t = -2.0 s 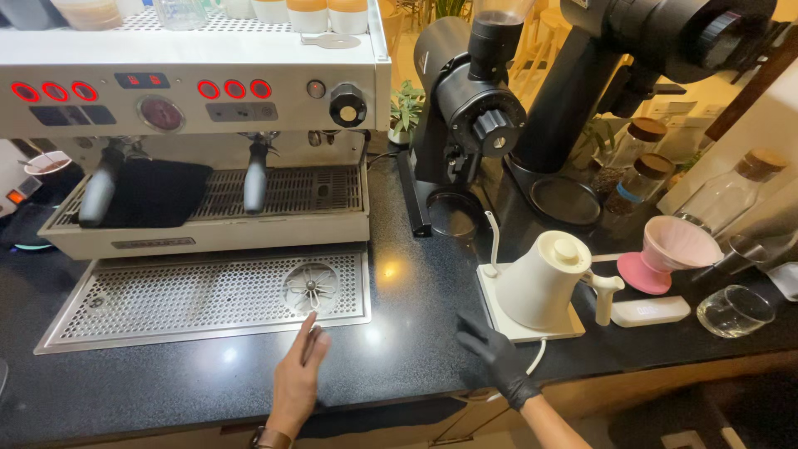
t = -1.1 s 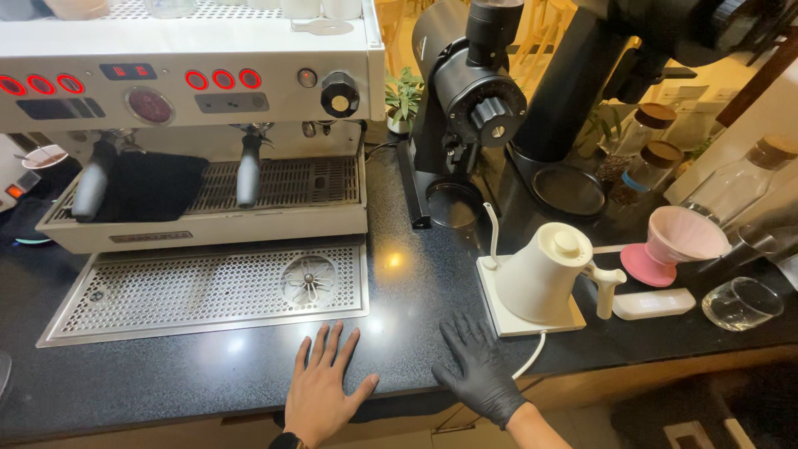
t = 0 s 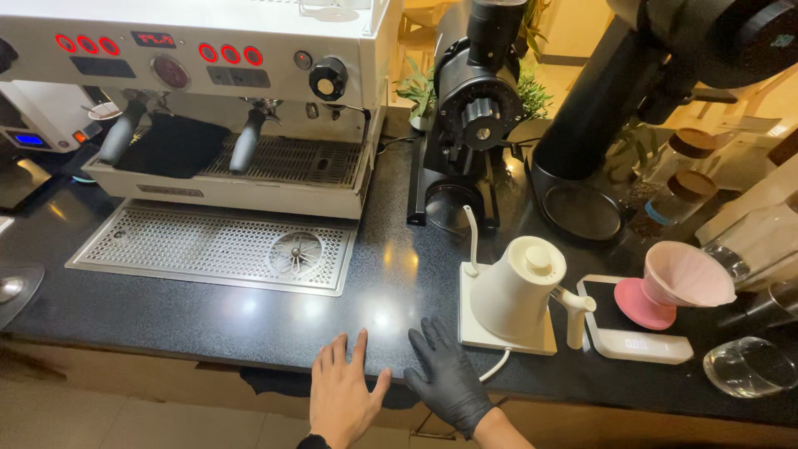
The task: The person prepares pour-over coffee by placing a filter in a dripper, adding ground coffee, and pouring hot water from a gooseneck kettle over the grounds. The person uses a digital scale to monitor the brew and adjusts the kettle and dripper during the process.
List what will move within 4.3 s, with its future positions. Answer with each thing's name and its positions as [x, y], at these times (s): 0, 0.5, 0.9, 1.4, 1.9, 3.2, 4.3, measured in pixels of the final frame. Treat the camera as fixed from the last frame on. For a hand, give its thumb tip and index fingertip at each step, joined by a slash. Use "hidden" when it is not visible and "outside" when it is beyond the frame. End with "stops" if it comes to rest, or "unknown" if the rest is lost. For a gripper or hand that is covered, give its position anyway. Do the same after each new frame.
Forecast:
white kettle lid with steel underside: [537, 259] [537, 259] [543, 272] [539, 269] [533, 234] [402, 311] [442, 313]
round cork stopper: outside outside outside outside outside [732, 283] [602, 351]
left hand: [387, 370]/[360, 327] [429, 332]/[416, 313] [547, 274]/[544, 249] [555, 267]/[537, 262] [560, 235]/[532, 222] [393, 324]/[391, 309] [487, 310]/[473, 274]
right hand: [407, 374]/[415, 332] [499, 358]/[493, 351] [571, 336]/[587, 323] [558, 347]/[570, 329] outside outside [563, 300]/[601, 249]

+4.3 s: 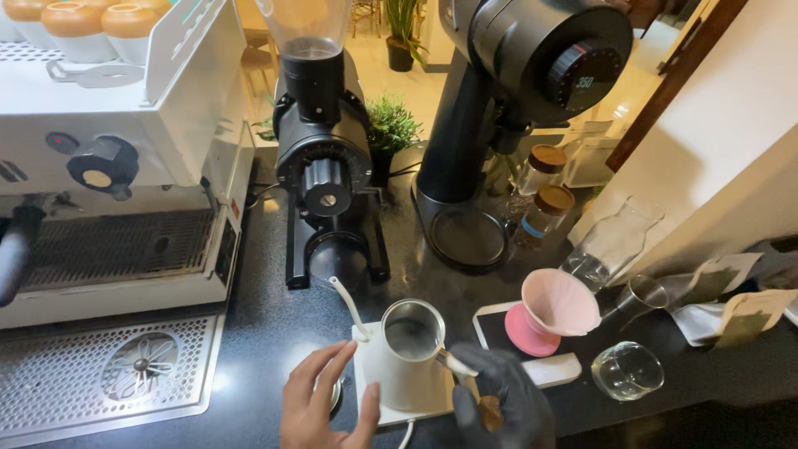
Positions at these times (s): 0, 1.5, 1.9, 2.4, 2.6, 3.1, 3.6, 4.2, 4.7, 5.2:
clear glass water carafe: [611, 246] [624, 239] [686, 230] [792, 243] [725, 301] [548, 382] [536, 362] [535, 354] stops
left hand: [370, 390]/[348, 352] [683, 277]/[665, 201] [726, 244]/[678, 193] outside/[749, 182] [771, 297]/[673, 236] [569, 387]/[498, 339] [531, 360]/[481, 335] [522, 349]/[477, 342] [518, 348]/[473, 345] [510, 347]/[479, 351]
right hand: [437, 373]/[467, 307] [599, 246]/[649, 216] [657, 242]/[683, 207] [720, 268]/outside [676, 325]/[731, 232] [532, 395]/[530, 311] [510, 390]/[500, 296] [524, 385]/[490, 291] stops

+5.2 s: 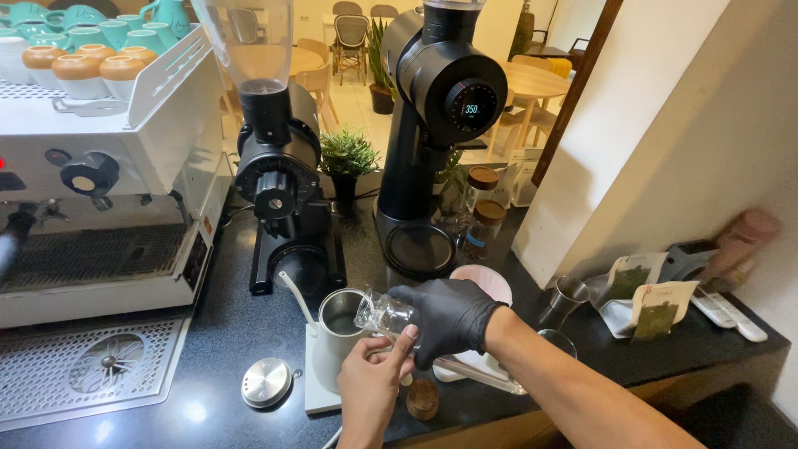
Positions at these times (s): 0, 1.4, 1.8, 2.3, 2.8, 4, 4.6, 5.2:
clear glass water carafe: [434, 338] [431, 337] [431, 337] [429, 336] [458, 258] [539, 259] [531, 272] [531, 272]
left hand: [412, 332]/[394, 343] [410, 329]/[399, 343] [410, 328]/[398, 342] [402, 331]/[379, 323] [442, 265]/[419, 238] [547, 264]/[526, 237] [488, 355]/[492, 333] [420, 435]/[415, 402]
right hand: [424, 366]/[396, 292] [435, 368]/[403, 295] [429, 366]/[401, 292] [405, 358]/[390, 270] [433, 273]/[456, 202] [546, 263]/[552, 238] [482, 371]/[491, 344] [422, 431]/[431, 391]

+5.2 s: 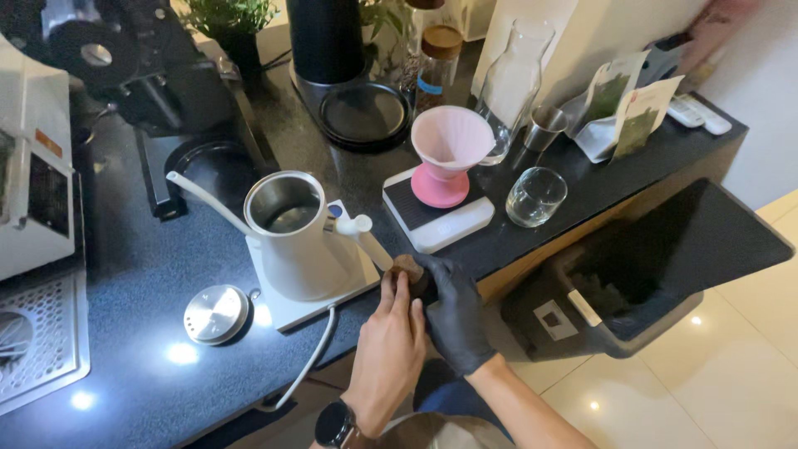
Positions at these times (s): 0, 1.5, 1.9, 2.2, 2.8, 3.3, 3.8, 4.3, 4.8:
white kettle lid with steel underside: [216, 314] [216, 314] [216, 314] [216, 314] [216, 314] [216, 314] [202, 305] [214, 281] [259, 197]
round cork stopper: [409, 274] [512, 43] [513, 46] [520, 23] [515, 35] stops
left hand: [419, 302]/[403, 272] [523, 14]/[506, 24] [528, 8]/[514, 10] outside [474, 230]/[475, 226] [402, 278]/[379, 263] [244, 317]/[159, 303] [210, 299]/[141, 271] [201, 248]/[196, 252]
right hand: [417, 297]/[418, 256] [526, 32]/outside [526, 38]/outside [550, 25]/outside [490, 241]/[482, 199] [434, 249]/[428, 215] [261, 330]/[255, 314] [242, 300]/[238, 270] [249, 208]/[260, 179]

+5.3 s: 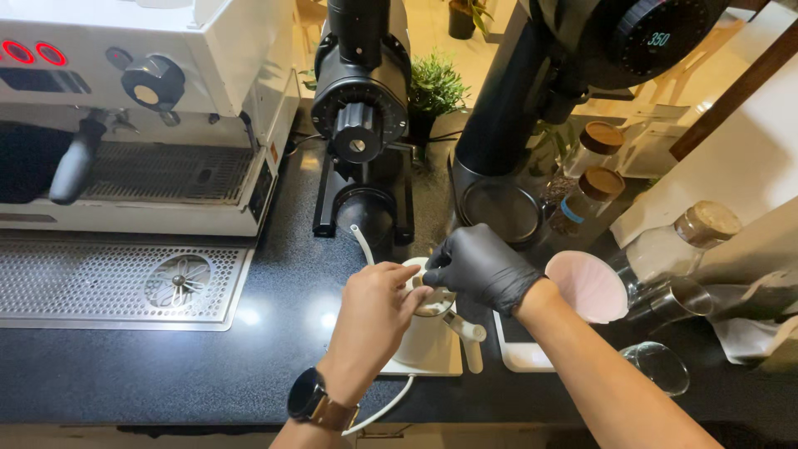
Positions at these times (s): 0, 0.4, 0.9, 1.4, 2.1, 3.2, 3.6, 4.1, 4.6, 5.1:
steel dosing cup: [672, 303] [672, 303] [672, 303] [672, 303] [672, 303] [686, 300] [690, 292] [641, 277] [626, 280] [628, 273]
left hand: [426, 290]/[419, 269] [433, 289]/[421, 272] [430, 288]/[425, 275] [421, 290]/[421, 286] [513, 354]/[511, 321] [620, 408]/[607, 402] [643, 340]/[645, 323] [652, 315]/[624, 297] [684, 301]/[666, 293] [696, 285]/[675, 279]
right hand: [427, 276]/[433, 267] [428, 275]/[433, 265] [427, 274]/[429, 267] [431, 272]/[424, 268] [538, 338]/[529, 312] [690, 309]/[715, 289] [706, 312]/[728, 281] [660, 304]/[693, 257] [664, 306]/[691, 259] [684, 299]/[692, 250]

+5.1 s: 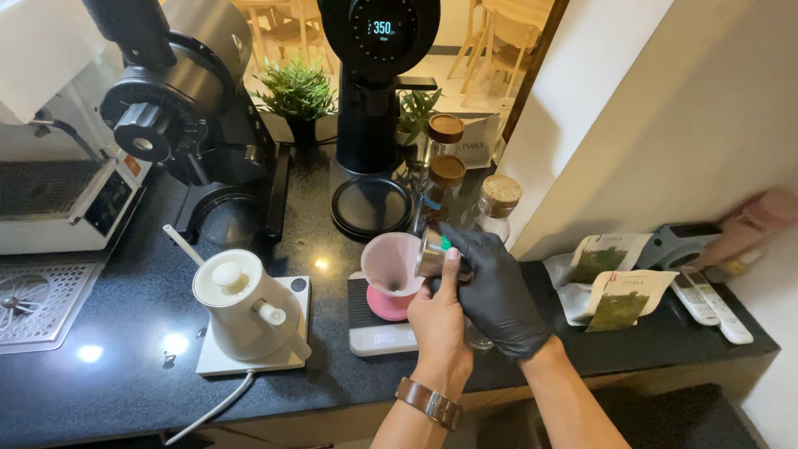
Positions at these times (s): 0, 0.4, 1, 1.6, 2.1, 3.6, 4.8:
steel dosing cup: [440, 253] [445, 252] [435, 248] [420, 247] [423, 246] [513, 272] [513, 272]
pink dripper with paper filter: [391, 272] [391, 272] [391, 272] [391, 272] [391, 272] [391, 272] [400, 286]
left hand: [451, 255]/[455, 253] [449, 250]/[458, 246] [437, 248]/[457, 249] [414, 245]/[438, 244] [414, 244]/[440, 239] [372, 281]/[368, 268] [345, 304]/[349, 272]
right hand: [445, 269]/[445, 223] [462, 277]/[459, 224] [480, 259]/[479, 238] [471, 257]/[465, 243] [468, 257]/[471, 232] [520, 279]/[554, 257] [382, 309]/[402, 281]

